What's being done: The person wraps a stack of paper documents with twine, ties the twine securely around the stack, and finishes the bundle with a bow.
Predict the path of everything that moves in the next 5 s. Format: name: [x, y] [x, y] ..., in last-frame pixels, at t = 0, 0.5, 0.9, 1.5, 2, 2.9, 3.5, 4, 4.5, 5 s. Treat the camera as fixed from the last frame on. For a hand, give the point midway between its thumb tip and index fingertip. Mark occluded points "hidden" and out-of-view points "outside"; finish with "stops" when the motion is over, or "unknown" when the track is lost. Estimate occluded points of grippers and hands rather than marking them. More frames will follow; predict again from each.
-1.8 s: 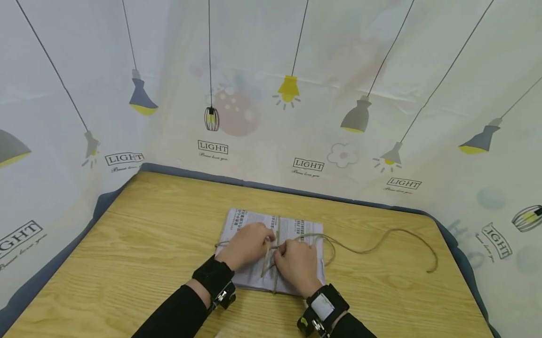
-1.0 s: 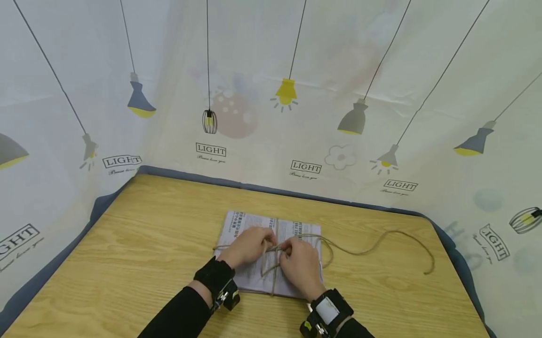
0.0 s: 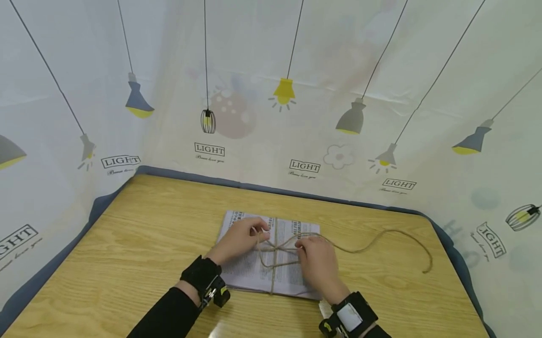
left hand: [270, 231] [267, 228] [263, 236] [265, 236] [276, 228] [277, 223] [272, 226] [271, 235] [272, 237] [298, 264]
right hand: [297, 244] [312, 242] [315, 237] [321, 233] [320, 239] [293, 251] [301, 265] [326, 265] [338, 266] [329, 270]

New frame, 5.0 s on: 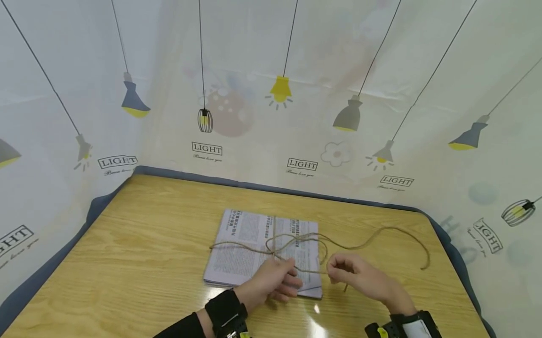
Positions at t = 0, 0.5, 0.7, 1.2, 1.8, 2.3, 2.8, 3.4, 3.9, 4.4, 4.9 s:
stack of printed papers: [266, 253] [266, 253] [266, 253] [266, 253] [268, 255] [271, 253] [277, 253] stops
left hand: [296, 263] [299, 269] [297, 275] [295, 283] [286, 273] [271, 266] [255, 252] [229, 240] [202, 232] [196, 232] [195, 235]
right hand: [326, 267] [325, 235] [322, 234] [314, 218] [310, 223] [314, 243] [314, 275] [324, 249] [340, 254] [344, 257] [344, 256]

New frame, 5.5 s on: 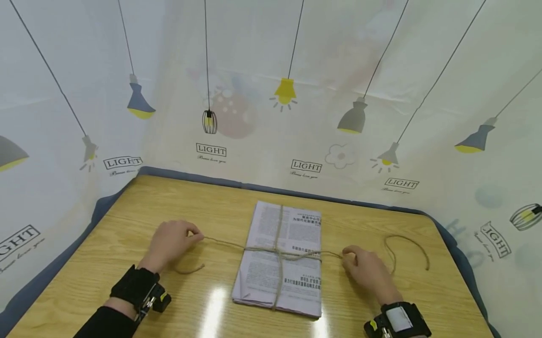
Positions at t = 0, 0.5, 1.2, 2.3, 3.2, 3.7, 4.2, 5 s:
left hand: [207, 233] [208, 230] [218, 209] [237, 199] [233, 202] [235, 203] [238, 199] [275, 230]
right hand: [339, 252] [342, 247] [354, 233] [377, 221] [259, 227] [253, 242] [267, 241] [281, 227]

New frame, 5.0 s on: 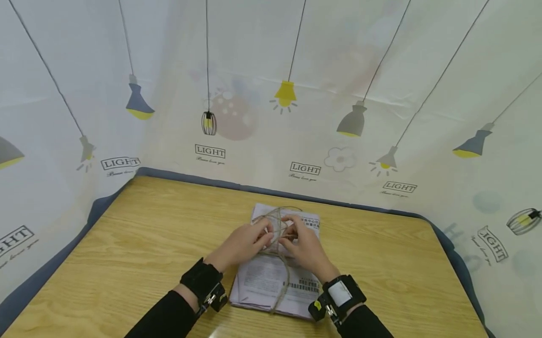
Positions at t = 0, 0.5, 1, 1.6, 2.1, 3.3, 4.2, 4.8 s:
left hand: [273, 232] [256, 224] [269, 232] [279, 233] [281, 233] [260, 236] [223, 229] [186, 231]
right hand: [280, 229] [282, 233] [284, 230] [295, 228] [290, 238] [301, 240] [333, 238] [353, 240]

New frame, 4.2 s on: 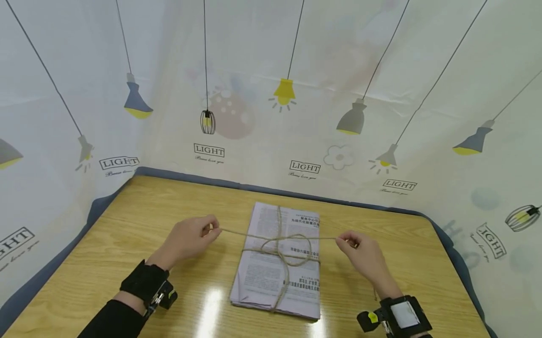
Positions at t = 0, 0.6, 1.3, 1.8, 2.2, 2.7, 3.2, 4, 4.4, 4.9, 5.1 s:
left hand: [223, 228] [186, 230] [168, 236] [219, 225] [244, 241] [240, 247] [228, 241] [220, 210] [247, 203] [292, 205] [301, 206]
right hand: [333, 236] [353, 238] [369, 246] [319, 252] [303, 260] [307, 253] [311, 254] [314, 251] [315, 245] [303, 213] [305, 208]

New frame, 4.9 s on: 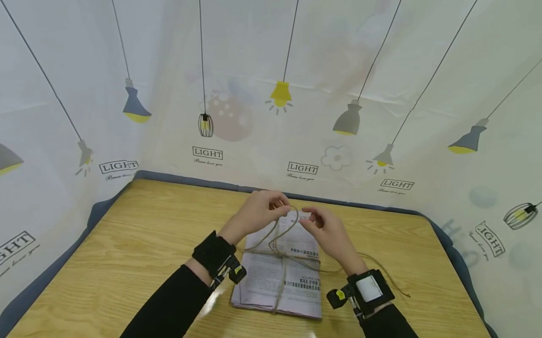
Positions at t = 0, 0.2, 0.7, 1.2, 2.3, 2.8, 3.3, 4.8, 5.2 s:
left hand: [289, 206] [299, 207] [289, 227] [289, 237] [287, 239] [284, 240] [287, 235] [299, 215] [294, 213]
right hand: [300, 214] [302, 209] [319, 214] [318, 219] [315, 250] [309, 230] [316, 219] [325, 265] [335, 252]

